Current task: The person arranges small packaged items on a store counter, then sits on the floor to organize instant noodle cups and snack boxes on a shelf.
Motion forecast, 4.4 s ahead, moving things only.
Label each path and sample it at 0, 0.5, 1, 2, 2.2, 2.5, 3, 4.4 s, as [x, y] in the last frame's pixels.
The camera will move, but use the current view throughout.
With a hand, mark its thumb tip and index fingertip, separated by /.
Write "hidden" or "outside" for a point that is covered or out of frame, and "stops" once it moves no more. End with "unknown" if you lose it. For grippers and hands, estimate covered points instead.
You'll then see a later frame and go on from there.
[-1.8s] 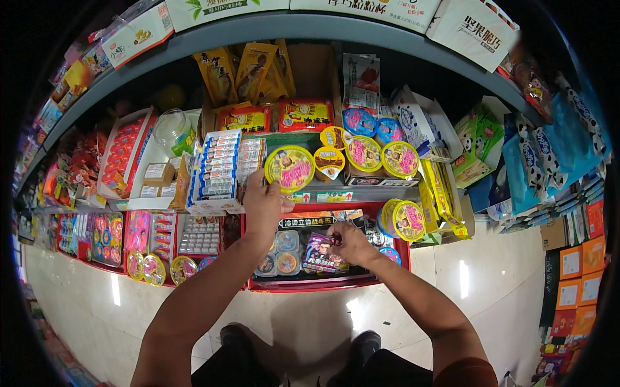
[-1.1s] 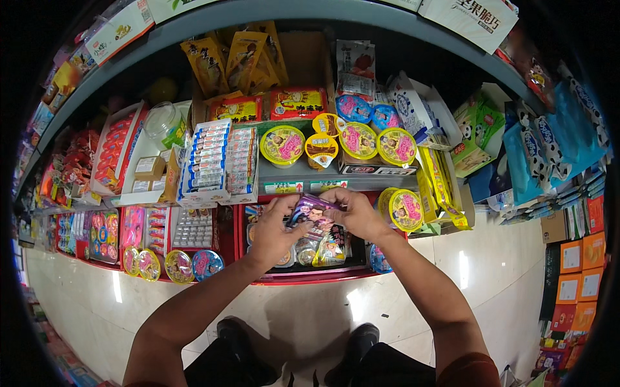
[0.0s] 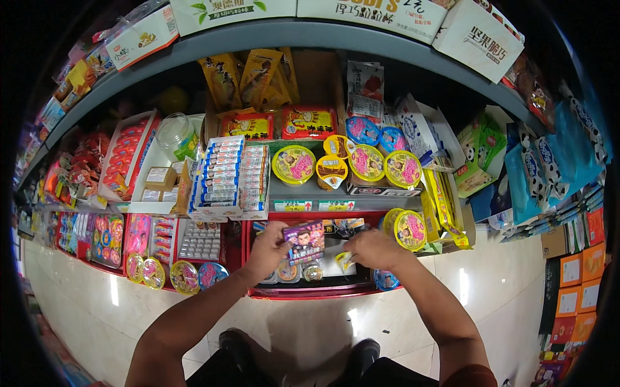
purple cartoon card pack: [304, 243] [343, 258] [334, 255] stops
yellow and white cartoon snack pouch: [345, 259] [361, 233] [332, 237] [329, 215] [332, 214] [337, 215] [338, 218] [329, 214]
left hand: [292, 243]/[290, 232] [328, 253]/[326, 238] [316, 241]/[319, 234] [308, 226]/[315, 217] [310, 224]/[315, 217] [316, 225]/[320, 219] [317, 226]/[323, 220] [294, 214]/[301, 205]
right hand: [356, 258]/[349, 251] [356, 229]/[361, 217] [343, 221]/[338, 217] [361, 199]/[349, 208] [368, 195]/[353, 209] [376, 194]/[357, 205] [379, 193]/[358, 205] [365, 198]/[361, 211]

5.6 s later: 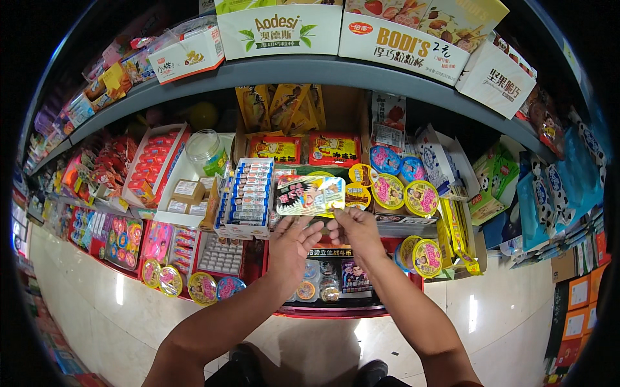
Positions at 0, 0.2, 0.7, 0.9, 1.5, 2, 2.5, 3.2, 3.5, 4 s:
yellow and white cartoon snack pouch: [310, 195] [309, 197] [319, 190] stops
left hand: [302, 218]/[303, 215] [308, 223]/[309, 214] [318, 221]/[308, 203] [318, 220]/[311, 203] [320, 221]/[316, 203] [322, 236]/[327, 220] [299, 306]/[314, 279] [301, 302]/[315, 278] [301, 302]/[315, 278] [283, 333]/[293, 315]
right hand: [337, 208]/[333, 218] [334, 205]/[328, 212] [347, 202]/[340, 205] [349, 203]/[343, 208] [367, 206]/[363, 218] [371, 224]/[367, 231] [361, 290]/[359, 267] [357, 294]/[360, 264] [363, 273]/[365, 258] [366, 266]/[363, 246]

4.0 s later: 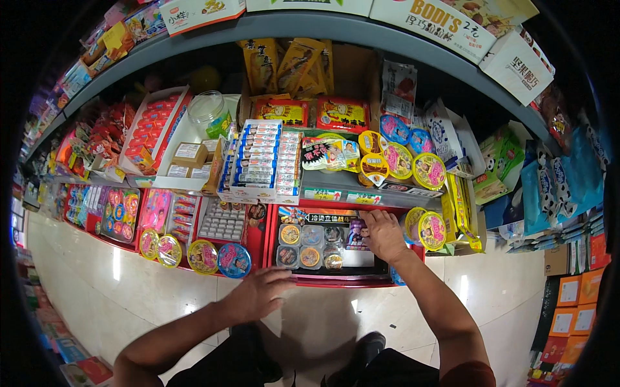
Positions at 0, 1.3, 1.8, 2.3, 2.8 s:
purple cartoon card pack: [360, 234] [236, 257] [224, 253] stops
small clear plastic toy case: [312, 235] [311, 237] [365, 238] [359, 241] [349, 239]
left hand: [283, 303]/[294, 284] [237, 252]/[240, 237] [290, 252]/[297, 243] [328, 265]/[335, 242] [323, 250]/[333, 238]
right hand: [366, 235]/[364, 215] [309, 239]/[325, 238] [367, 236]/[373, 237] [369, 240]/[372, 236] [348, 251]/[352, 246]

